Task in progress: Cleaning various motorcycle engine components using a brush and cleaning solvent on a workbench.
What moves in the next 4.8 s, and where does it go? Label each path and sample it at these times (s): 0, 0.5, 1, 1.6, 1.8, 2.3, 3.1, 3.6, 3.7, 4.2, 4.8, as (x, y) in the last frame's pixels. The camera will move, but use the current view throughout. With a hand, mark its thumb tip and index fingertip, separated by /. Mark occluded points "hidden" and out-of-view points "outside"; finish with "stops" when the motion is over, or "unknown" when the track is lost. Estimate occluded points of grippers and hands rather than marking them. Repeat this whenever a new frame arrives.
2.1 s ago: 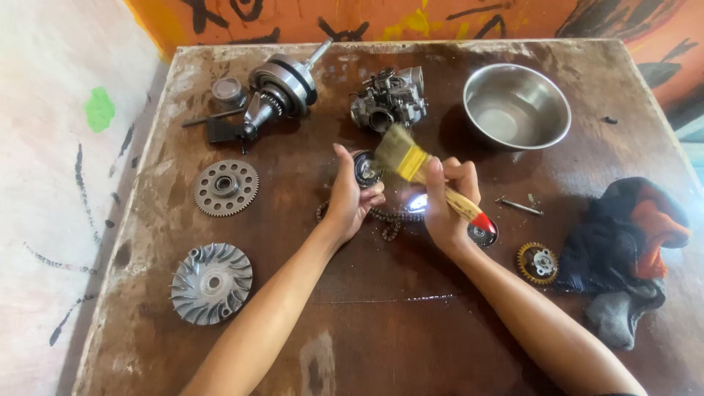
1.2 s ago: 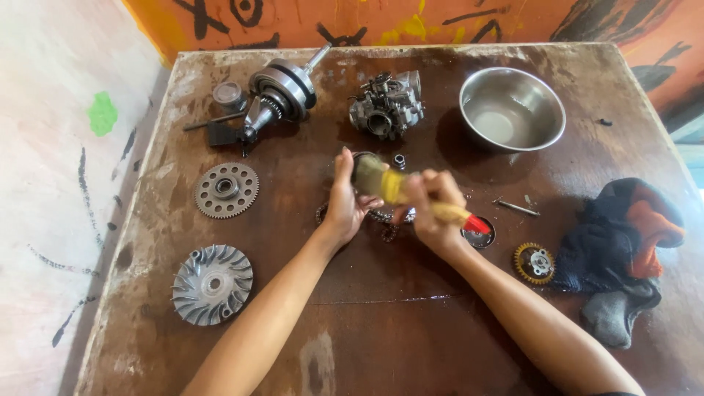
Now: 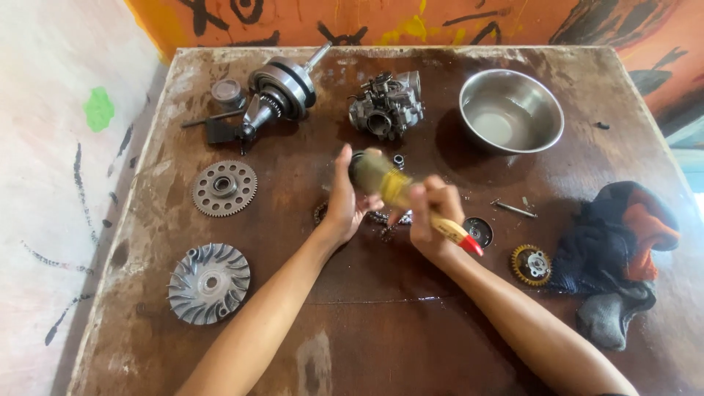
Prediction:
paintbrush with yellow band and red tip: (407, 198) (417, 178) (415, 180) (401, 200) (407, 192) (403, 195) (405, 190) (415, 186) (414, 180) (398, 203) (412, 182)
left hand: (344, 149)/(380, 156) (352, 161)/(364, 162) (347, 148)/(379, 153) (334, 149)/(368, 145) (343, 148)/(368, 144) (323, 153)/(360, 154) (342, 153)/(359, 151) (352, 151)/(371, 149) (347, 149)/(368, 145) (334, 141)/(379, 144) (332, 152)/(374, 179)
right hand: (413, 189)/(422, 194) (419, 176)/(430, 184) (419, 180)/(428, 189) (410, 186)/(419, 196) (421, 178)/(432, 190) (421, 182)/(430, 190) (421, 176)/(429, 185) (422, 180)/(432, 188) (425, 182)/(432, 190) (410, 194)/(420, 202) (411, 181)/(422, 190)

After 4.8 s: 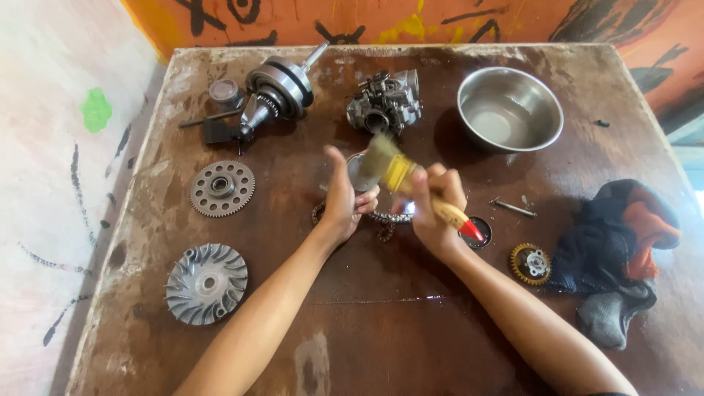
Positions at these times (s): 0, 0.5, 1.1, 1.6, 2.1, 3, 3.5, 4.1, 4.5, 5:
paintbrush with yellow band and red tip: (409, 181) (406, 185) (397, 196) (395, 199) (402, 198) (411, 179) (413, 177) (394, 200) (472, 142) (536, 100)
small round metal cup-shaped part: (362, 172) (360, 176) (362, 172) (357, 172) (364, 173) (368, 171) (364, 169) (362, 176) (374, 180) (373, 171)
left hand: (330, 152)/(372, 179) (335, 154)/(373, 155) (328, 151)/(364, 152) (322, 151)/(373, 160) (335, 150)/(376, 164) (352, 157)/(377, 142) (343, 153)/(369, 142) (339, 154)/(364, 142) (359, 159)/(385, 154) (353, 150)/(383, 150)
right hand: (408, 180)/(420, 189) (402, 185)/(414, 190) (407, 181)/(423, 186) (403, 184)/(418, 190) (406, 183)/(423, 194) (412, 179)/(424, 187) (416, 178)/(427, 187) (403, 185)/(416, 192) (469, 125)/(487, 136) (541, 82)/(551, 98)

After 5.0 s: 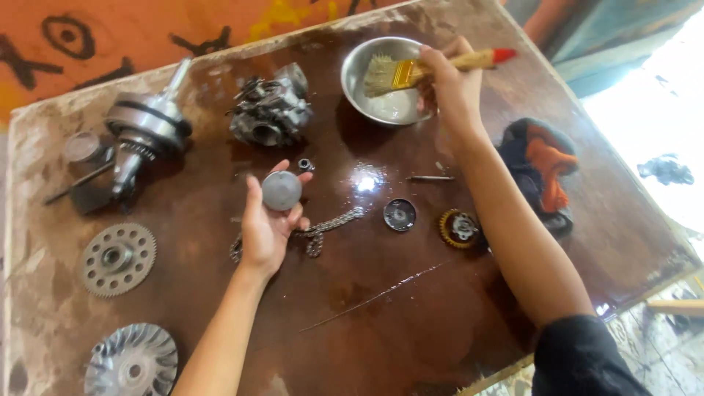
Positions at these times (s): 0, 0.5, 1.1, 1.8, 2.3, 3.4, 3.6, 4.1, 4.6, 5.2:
paintbrush with yellow band and red tip: (424, 69) (318, 171) (310, 191) (320, 174) (307, 199) (322, 185) (322, 197) (322, 191) (325, 183) (315, 219)
small round metal cup-shaped part: (282, 191) (274, 187) (259, 189) (267, 188) (267, 185) (275, 199) (273, 199) (275, 195) (272, 193) (268, 194)
left hand: (248, 178)/(287, 163) (242, 173)/(271, 148) (228, 176)/(261, 150) (232, 177)/(268, 152) (233, 175)/(266, 150) (247, 188)/(275, 160) (248, 186)/(277, 158) (244, 184)/(274, 165) (238, 189)/(267, 158) (230, 188)/(263, 159)
right hand: (422, 50)/(437, 63) (315, 166)/(331, 176) (320, 172)/(336, 177) (319, 167)/(335, 172) (299, 200)/(318, 198) (328, 184)/(343, 190) (321, 193)/(340, 200) (320, 190)/(334, 193) (326, 182)/(342, 183) (321, 198)/(334, 204)

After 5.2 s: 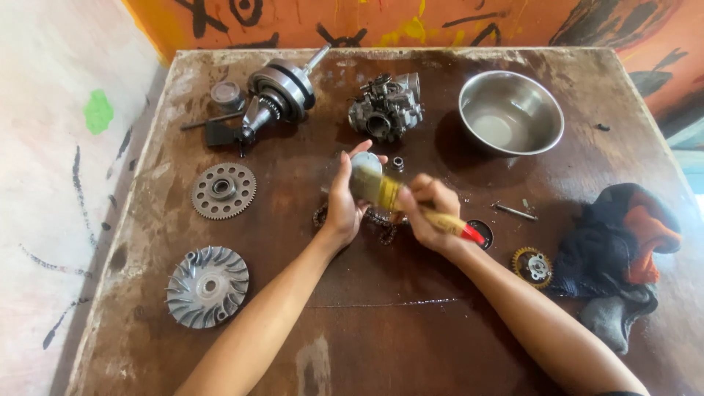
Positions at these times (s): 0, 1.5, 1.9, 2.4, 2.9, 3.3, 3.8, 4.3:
paintbrush with yellow band and red tip: (401, 200) (403, 199) (410, 183) (403, 206) (400, 200) (403, 195) (405, 193) (427, 183)
left hand: (341, 153)/(369, 141) (347, 154)/(370, 142) (340, 155)/(359, 149) (336, 154)/(379, 153) (332, 151)/(373, 155) (335, 150)/(372, 145) (334, 150)/(369, 141) (342, 152)/(378, 142)
right hand: (412, 183)/(423, 192) (401, 193)/(417, 200) (424, 175)/(434, 182) (403, 200)/(417, 203) (396, 193)/(413, 200) (421, 179)/(430, 190) (423, 175)/(433, 187) (436, 172)/(445, 179)

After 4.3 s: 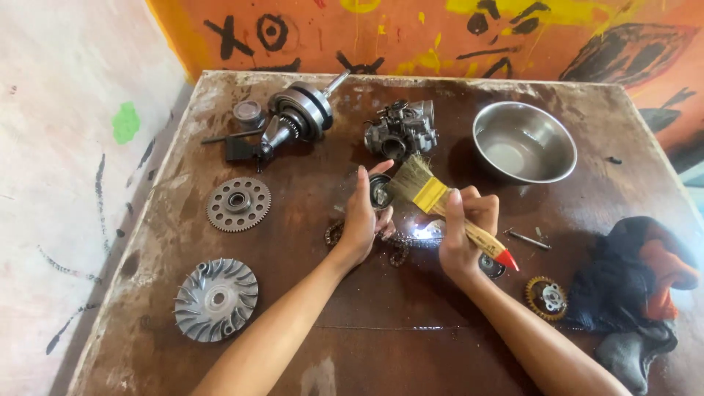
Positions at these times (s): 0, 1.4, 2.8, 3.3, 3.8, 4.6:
paintbrush with yellow band and red tip: (442, 206) (418, 214) (425, 212) (421, 219) (429, 206) (544, 141)
right hand: (452, 196)/(460, 203) (434, 202)/(444, 210) (427, 210)/(436, 219) (424, 215)/(436, 222) (430, 203)/(440, 211) (538, 127)/(555, 131)

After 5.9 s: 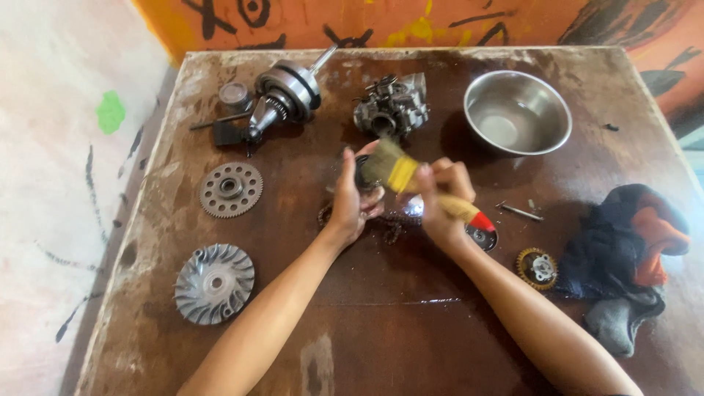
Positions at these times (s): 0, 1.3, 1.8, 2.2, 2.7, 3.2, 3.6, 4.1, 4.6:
paintbrush with yellow band and red tip: (416, 180) (396, 212) (400, 203) (417, 176) (418, 183) (414, 180) (400, 200) stops
left hand: (347, 150)/(385, 145) (342, 150)/(371, 137) (353, 151)/(381, 136) (353, 153)/(382, 140) (350, 156)/(381, 144) (346, 154)/(378, 142) (344, 150)/(377, 140) stops
right hand: (424, 169)/(431, 183) (399, 200)/(411, 211) (403, 195)/(418, 203) (426, 167)/(434, 177) (427, 168)/(436, 181) (421, 171)/(430, 181) (406, 187)/(421, 201) (396, 190)/(410, 198) (395, 191)/(410, 199)

